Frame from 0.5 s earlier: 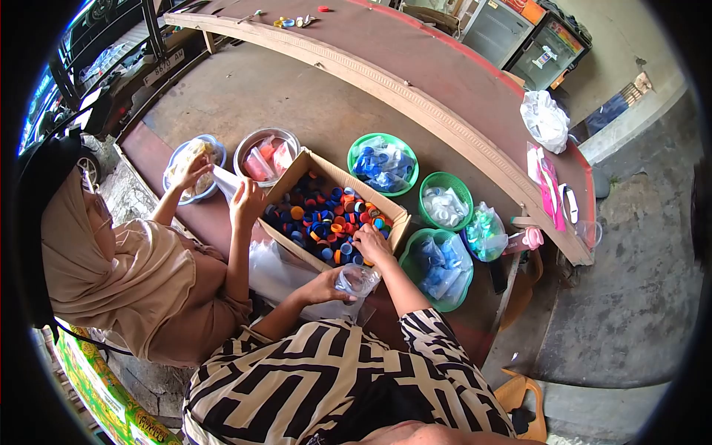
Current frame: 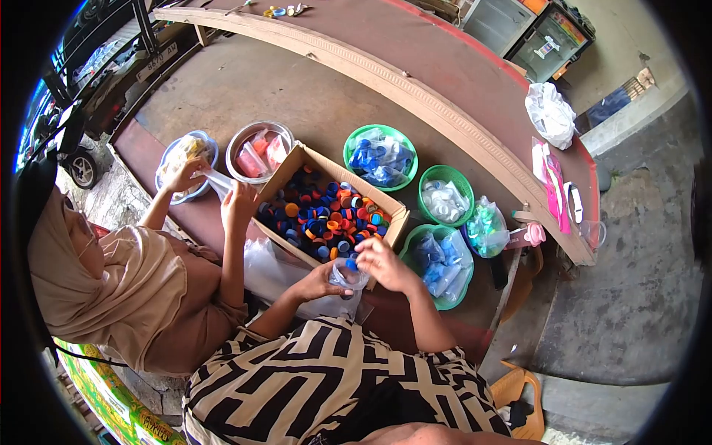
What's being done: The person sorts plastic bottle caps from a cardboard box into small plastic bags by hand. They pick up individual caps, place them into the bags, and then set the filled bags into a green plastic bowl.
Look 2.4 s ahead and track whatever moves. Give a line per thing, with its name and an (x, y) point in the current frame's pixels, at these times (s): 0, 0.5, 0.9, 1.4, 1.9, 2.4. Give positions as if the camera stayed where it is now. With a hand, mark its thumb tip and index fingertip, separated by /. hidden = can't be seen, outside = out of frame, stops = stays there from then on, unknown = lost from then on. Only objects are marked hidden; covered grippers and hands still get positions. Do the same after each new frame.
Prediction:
small clear plastic bag: (349, 277) (352, 277) (351, 279) (341, 294) (326, 324) (323, 331)
left hand: (350, 292)/(354, 267) (351, 294)/(356, 271) (350, 294)/(355, 272) (341, 311)/(344, 285) (333, 337)/(329, 310) (333, 345)/(324, 317)
right hand: (360, 263)/(360, 262) (360, 232)/(359, 230) (363, 232)/(365, 229) (361, 237)/(361, 227) stops

